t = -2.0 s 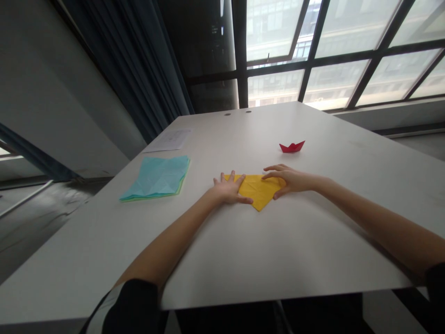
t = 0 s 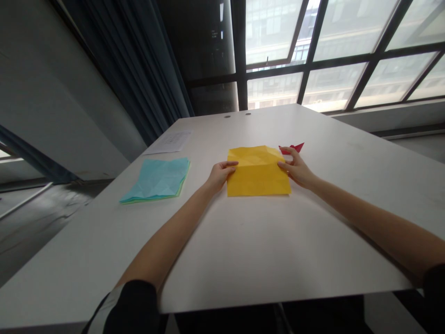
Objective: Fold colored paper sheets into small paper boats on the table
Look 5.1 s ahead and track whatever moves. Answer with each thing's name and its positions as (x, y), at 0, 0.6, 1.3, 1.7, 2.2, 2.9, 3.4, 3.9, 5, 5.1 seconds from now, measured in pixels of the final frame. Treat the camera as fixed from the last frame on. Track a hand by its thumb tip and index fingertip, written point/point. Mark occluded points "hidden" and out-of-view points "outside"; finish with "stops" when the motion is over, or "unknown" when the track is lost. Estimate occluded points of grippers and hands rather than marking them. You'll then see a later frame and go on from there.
yellow paper sheet: (258, 171) (258, 172) (256, 171) (256, 171) (255, 169) (257, 173) (257, 181) (257, 177) (263, 176) (263, 177)
left hand: (238, 169)/(238, 163) (242, 168)/(240, 163) (241, 166)/(238, 163) (241, 166)/(238, 163) (245, 169)/(240, 165) (242, 171)/(240, 168) (246, 174)/(246, 175) (252, 175)/(256, 173) (265, 177)/(261, 169) (257, 166)/(254, 167)
right hand: (278, 162)/(279, 149) (274, 166)/(272, 161) (273, 164)/(271, 160) (273, 165)/(271, 163) (269, 169)/(269, 165) (271, 167)/(269, 166) (269, 172)/(268, 172) (262, 173)/(262, 174) (267, 169)/(267, 169) (269, 168)/(268, 169)

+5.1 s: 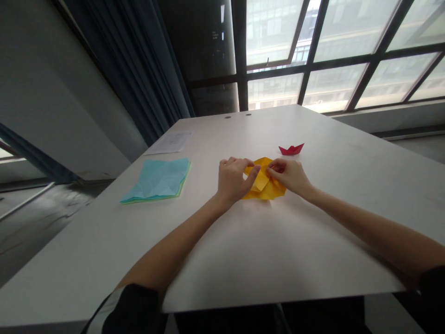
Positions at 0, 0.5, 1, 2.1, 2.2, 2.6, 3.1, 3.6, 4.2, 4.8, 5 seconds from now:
yellow paper sheet: (264, 179) (266, 185) (259, 169) (264, 198) (261, 192) (250, 169) (253, 173) (254, 174) (263, 182) (257, 171) (256, 173)
left hand: (257, 168)/(254, 168) (256, 173)/(252, 172) (241, 164)/(239, 160) (245, 179)/(249, 172) (244, 175)/(245, 169) (233, 161)/(231, 158) (235, 163)/(234, 157) (242, 164)/(240, 163) (253, 171)/(251, 172) (244, 162)/(241, 167) (244, 165)/(241, 169)
right hand: (269, 170)/(268, 170) (267, 175)/(267, 175) (271, 164)/(270, 161) (276, 172)/(270, 169) (279, 164)/(271, 164) (276, 164)/(271, 154) (277, 163)/(275, 158) (275, 164)/(274, 162) (271, 167)/(272, 169) (272, 162)/(267, 166) (272, 161)/(261, 168)

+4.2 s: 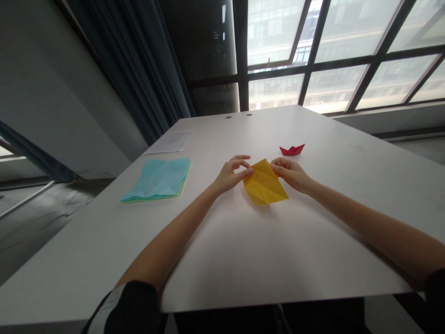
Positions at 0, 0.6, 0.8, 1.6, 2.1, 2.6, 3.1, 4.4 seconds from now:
yellow paper sheet: (264, 182) (257, 170) (256, 172) (257, 182) (265, 177) (260, 182) stops
left hand: (253, 170)/(251, 172) (244, 162)/(241, 166) (245, 164)/(241, 168) (251, 170)/(246, 169) (250, 182)/(250, 176) (256, 190)/(254, 189) (257, 191)/(256, 178) (250, 185)/(247, 175)
right hand: (271, 167)/(272, 168) (273, 162)/(267, 166) (273, 160)/(262, 168) (263, 181)/(260, 173) (272, 171)/(276, 161) (270, 177)/(265, 172) (264, 188)/(262, 186) (269, 182)/(268, 174)

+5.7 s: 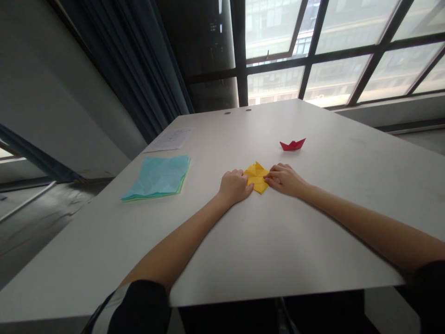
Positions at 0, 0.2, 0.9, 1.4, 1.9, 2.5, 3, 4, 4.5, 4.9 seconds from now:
yellow paper sheet: (257, 177) (257, 177) (257, 178) (258, 178) (257, 177) (255, 177) (256, 174) (268, 149) (257, 174) (260, 179)
left hand: (253, 184)/(246, 184) (247, 180)/(239, 180) (245, 179)/(246, 176) (251, 183)/(252, 184) (252, 184)/(251, 184) (238, 173)/(235, 178) (246, 178)/(244, 174) (244, 173)/(245, 171) (244, 170)/(245, 172) (246, 180)/(247, 180)
right hand: (267, 180)/(265, 181) (267, 179)/(270, 180) (267, 178)/(266, 171) (268, 179)/(262, 167) (270, 184)/(260, 188) (270, 188)/(261, 191) (265, 191)/(261, 191) (278, 163)/(278, 156) (264, 192)/(254, 184) (270, 172)/(267, 170)

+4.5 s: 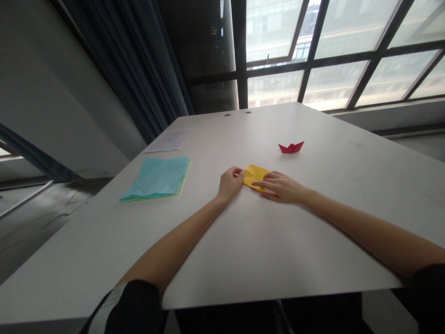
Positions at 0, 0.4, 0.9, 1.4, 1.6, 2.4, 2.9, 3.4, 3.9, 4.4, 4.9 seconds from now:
yellow paper sheet: (256, 176) (259, 181) (258, 178) (258, 184) (256, 183) (254, 182) (254, 181) (256, 187) (255, 186) (255, 181) (257, 169)
left hand: (243, 172)/(244, 174) (245, 181)/(246, 182) (245, 181)/(244, 176) (243, 183)/(247, 184) (249, 184)/(248, 184) (248, 182)/(245, 179) (246, 181)/(245, 178) (244, 182)/(249, 184) (247, 184)/(247, 185) (247, 181)/(248, 180) (258, 181)/(253, 179)
right hand: (263, 194)/(253, 186) (269, 174)/(266, 173) (268, 180)/(267, 171) (275, 179)/(266, 180) (267, 182)/(261, 182) (263, 185)/(257, 181) (262, 186)/(259, 180) (262, 185)/(258, 182) (266, 192)/(261, 197) (265, 193)/(258, 193) (264, 180)/(257, 177)

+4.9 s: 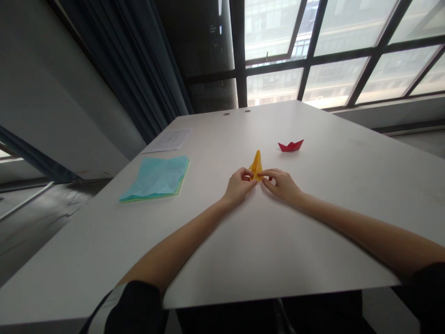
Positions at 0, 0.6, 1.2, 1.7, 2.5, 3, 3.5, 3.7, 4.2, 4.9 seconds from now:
yellow paper sheet: (257, 168) (256, 176) (258, 178) (255, 179) (257, 181) stops
left hand: (257, 180)/(253, 178) (257, 172)/(257, 170) (254, 176)/(252, 170) (252, 179)/(251, 172) (245, 178)/(255, 171) (248, 185)/(258, 182) (254, 186)/(257, 179) (256, 189)/(258, 176) (257, 194)/(256, 174) (251, 183)/(253, 185)

